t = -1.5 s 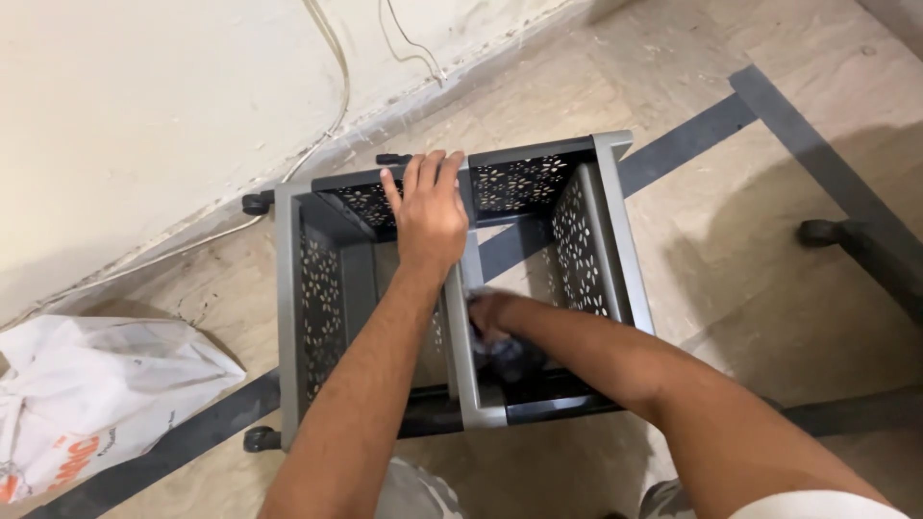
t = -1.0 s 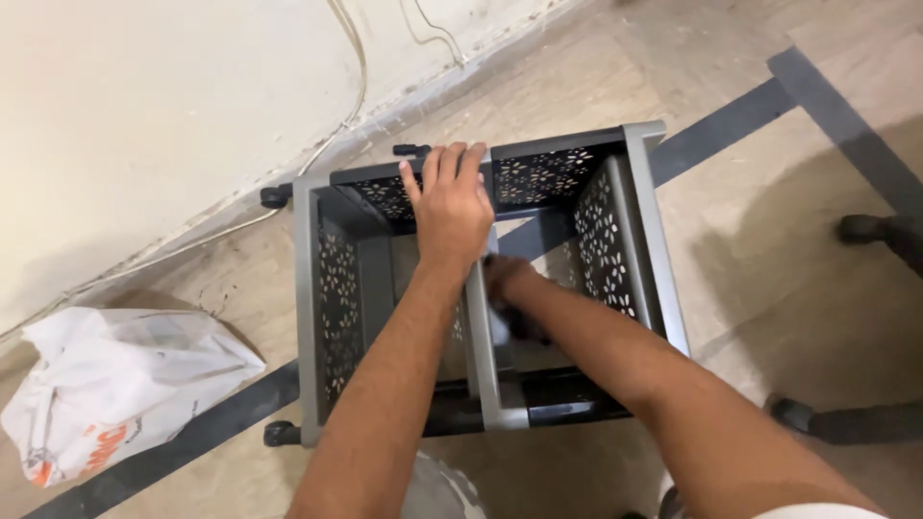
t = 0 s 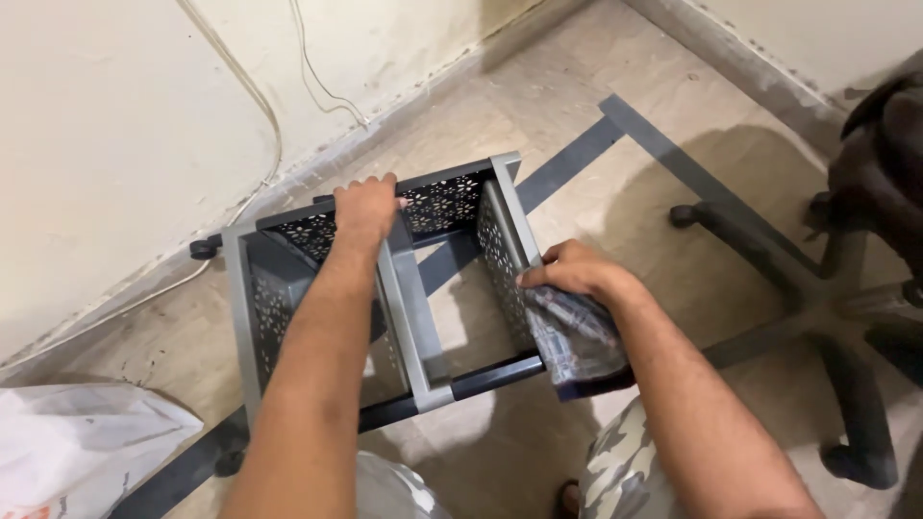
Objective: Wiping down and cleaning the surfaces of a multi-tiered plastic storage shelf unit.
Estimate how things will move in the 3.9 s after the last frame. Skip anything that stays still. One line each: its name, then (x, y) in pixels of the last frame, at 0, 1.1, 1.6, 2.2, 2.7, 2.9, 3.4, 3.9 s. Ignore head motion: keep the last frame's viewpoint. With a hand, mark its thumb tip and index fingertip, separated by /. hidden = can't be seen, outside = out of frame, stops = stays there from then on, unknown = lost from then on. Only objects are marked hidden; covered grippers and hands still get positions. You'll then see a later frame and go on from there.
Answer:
grey plastic tiered shelf unit: (392, 296) (414, 200) (429, 215) (431, 206) (442, 206) (436, 202) (460, 199) (528, 160)
blue plaid cloth: (577, 339) (602, 257) (628, 256) (547, 313) (413, 333) (468, 309) (466, 303) (519, 255)
left hand: (397, 203)/(390, 185) (305, 270)/(277, 270) (343, 318)/(301, 308) (335, 313)/(313, 313) (352, 312)/(338, 325) (351, 317)/(337, 325) (355, 306)/(344, 314) (428, 263)/(392, 246)
right hand: (514, 285)/(538, 273) (450, 264)/(445, 210) (475, 287)/(463, 236) (526, 292)/(541, 250) (388, 371)/(372, 336) (451, 341)/(451, 301) (464, 333)/(449, 287) (515, 280)/(505, 239)

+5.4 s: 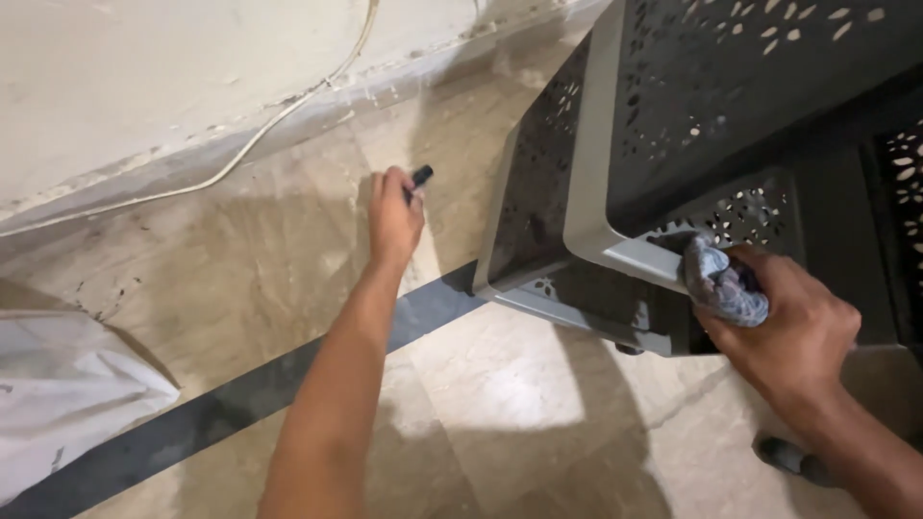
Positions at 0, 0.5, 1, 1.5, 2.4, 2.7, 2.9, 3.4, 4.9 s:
grey plastic tiered shelf unit: (692, 173) (676, 185) (752, 184) (876, 151) outside outside outside (834, 210) outside
blue plaid cloth: (721, 281) (742, 286) (677, 295) (753, 323) (904, 477) outside outside outside outside
black caster wheel: (417, 180) (443, 313) (436, 331) (536, 325) (734, 299) (735, 318) (684, 317) (536, 319) (574, 303)
left hand: (416, 199)/(410, 186) (448, 320)/(445, 301) (444, 336)/(427, 320) (549, 318)/(533, 260) (726, 309)/(669, 196) (759, 322)/(661, 218) (706, 306)/(629, 217) (533, 322)/(536, 304) (574, 310)/(575, 286)
right hand: (717, 298)/(742, 253) (730, 307)/(764, 249) (672, 321)/(686, 258) (722, 336)/(731, 289) (896, 434)/(922, 385) outside outside outside outside

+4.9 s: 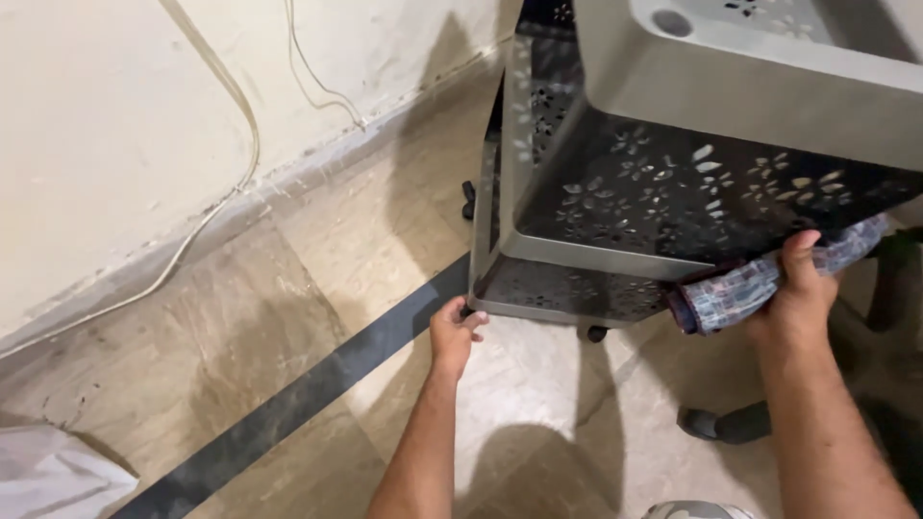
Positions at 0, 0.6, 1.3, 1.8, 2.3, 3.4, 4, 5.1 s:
grey plastic tiered shelf unit: (678, 173) (667, 173) (654, 178) (661, 181) (676, 188) (672, 142) (660, 149) (706, 138)
blue plaid cloth: (750, 288) (739, 302) (724, 303) (739, 313) (726, 373) (715, 272) (595, 199) (628, 215)
black caster wheel: (469, 200) (469, 200) (469, 200) (469, 200) (469, 200) (469, 200) (467, 160) (493, 268)
left hand: (481, 318)/(479, 300) (466, 303)/(465, 288) (463, 296)/(470, 294) (480, 288)/(476, 271) (558, 319)/(534, 303) (551, 171)/(530, 114) (476, 168)/(474, 145) (497, 286)/(498, 249)
right hand: (814, 241)/(796, 220) (806, 261)/(786, 245) (775, 267)/(789, 231) (774, 268)/(777, 240) (770, 321)/(793, 321) (688, 258)/(743, 245) (578, 214)/(607, 173) (602, 218)/(637, 184)

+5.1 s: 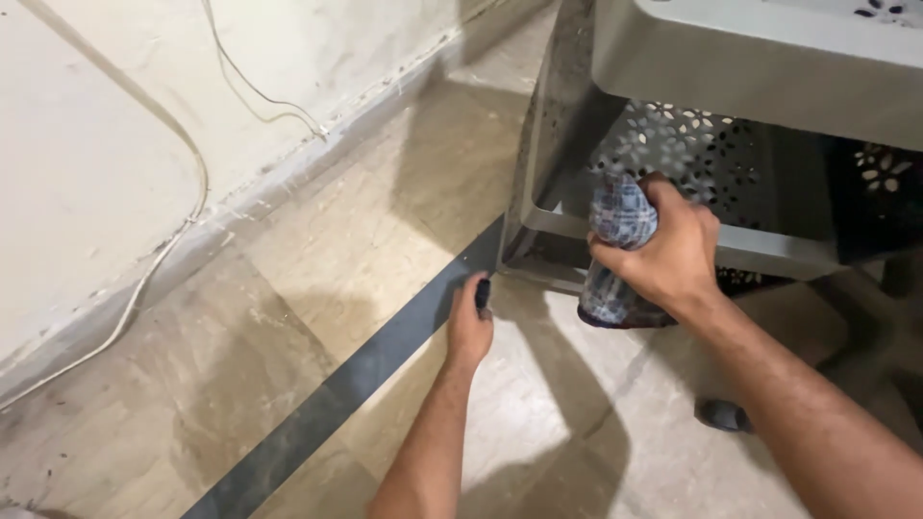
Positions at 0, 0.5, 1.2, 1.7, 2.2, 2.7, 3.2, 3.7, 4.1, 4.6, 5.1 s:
grey plastic tiered shelf unit: (707, 144) (699, 159) (675, 159) (677, 166) (675, 167) (684, 166) (684, 165) (679, 162) (676, 154) (631, 151) (625, 125)
blue plaid cloth: (623, 238) (629, 251) (631, 248) (639, 256) (642, 260) (649, 256) (657, 248) (643, 251) (638, 249) (553, 309) (468, 299)
black caster wheel: (482, 294) (500, 302) (487, 306) (504, 305) (505, 324) (499, 308) (494, 297) (493, 298) hidden hidden hidden
left hand: (487, 314)/(485, 274) (511, 304)/(500, 289) (499, 314)/(486, 289) (514, 317)/(525, 311) (506, 320)/(498, 284) (506, 311)/(490, 283) (502, 307)/(498, 278) (504, 307)/(492, 272) (543, 303)/(501, 252) (489, 352)/(424, 274) (450, 332)/(373, 267)
right hand: (594, 243)/(630, 201) (593, 252)/(631, 212) (611, 255)/(633, 217) (615, 260)/(645, 217) (618, 262)/(647, 217) (624, 257)/(654, 211) (629, 250)/(662, 205) (619, 256)/(643, 215) (602, 256)/(636, 220) (527, 331)/(548, 278) (462, 339)/(447, 268)

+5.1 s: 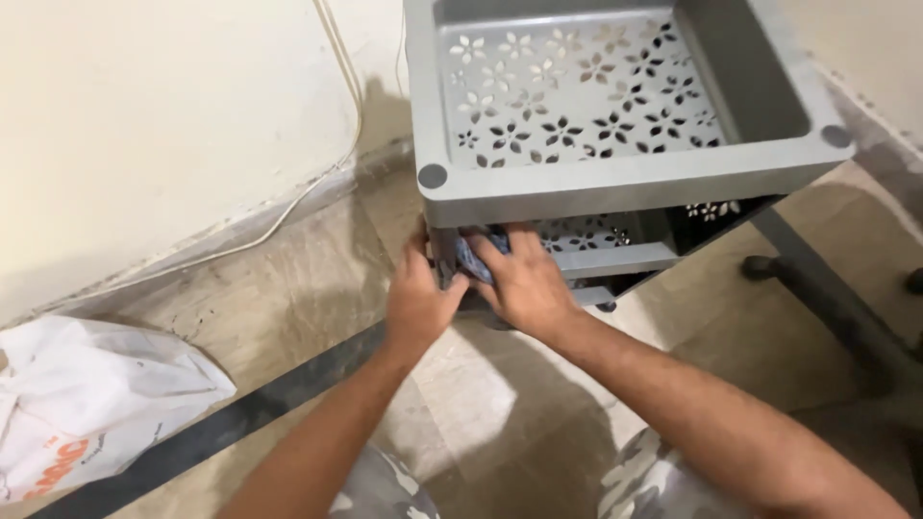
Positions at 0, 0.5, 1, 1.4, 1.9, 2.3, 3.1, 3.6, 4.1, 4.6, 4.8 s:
grey plastic tiered shelf unit: (606, 159) (607, 146) (628, 147) (632, 143) (631, 138) (620, 131) (597, 123) (591, 133) (591, 141) (588, 127) (601, 122)
blue plaid cloth: (480, 257) (530, 253) (487, 273) (484, 289) (448, 205) (455, 254) (559, 252) (525, 302) (487, 295) (455, 269) (446, 334)
left hand: (466, 277)/(425, 224) (475, 280)/(436, 226) (463, 279)/(451, 231) (486, 348)/(462, 285) (487, 240)/(415, 187) (438, 245)/(412, 223) (567, 263)/(529, 219) (513, 283)/(473, 275) (460, 277)/(451, 280) (438, 241)/(426, 240) (460, 300)/(445, 308)
right hand: (472, 282)/(470, 234) (525, 276)/(533, 233) (482, 288)/(484, 254) (465, 291)/(502, 275) (493, 174)/(489, 167) (493, 175)/(494, 181) (622, 170)/(648, 211) (617, 166)/(644, 209) (637, 153)/(660, 205) (588, 130)/(607, 188) (533, 131)/(544, 145)

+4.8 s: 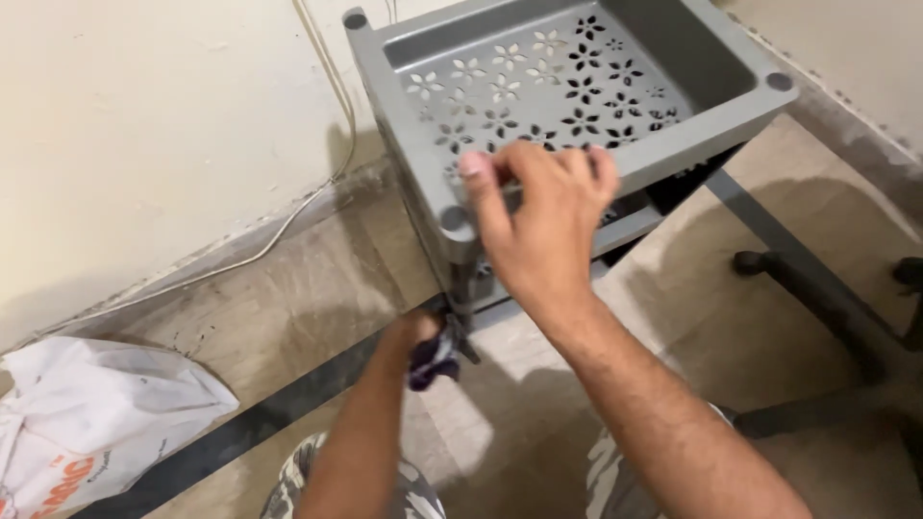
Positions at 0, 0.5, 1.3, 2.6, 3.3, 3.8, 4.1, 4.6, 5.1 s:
grey plastic tiered shelf unit: (555, 151) (528, 169) (499, 184) (536, 180) (506, 184) (494, 185) (461, 169) (439, 179) (453, 175)
blue plaid cloth: (437, 350) (462, 359) (550, 333) (481, 281) (523, 291) (567, 320) (554, 327) (525, 384) (614, 277)
left hand: (449, 316)/(437, 323) (466, 334)/(443, 319) (549, 288)/(544, 265) (393, 306)/(367, 287) (360, 296)/(329, 272) (367, 271)/(326, 253) (332, 254)/(294, 234) (334, 204)/(260, 174) (459, 329)/(417, 312)
right hand: (479, 170)/(492, 181) (584, 204)/(621, 149) (526, 235)/(564, 185) (420, 293)/(398, 279) (440, 291)/(419, 269) (505, 313)/(489, 279) (583, 322)/(586, 283) (533, 362)/(519, 344) (634, 262)/(629, 179)

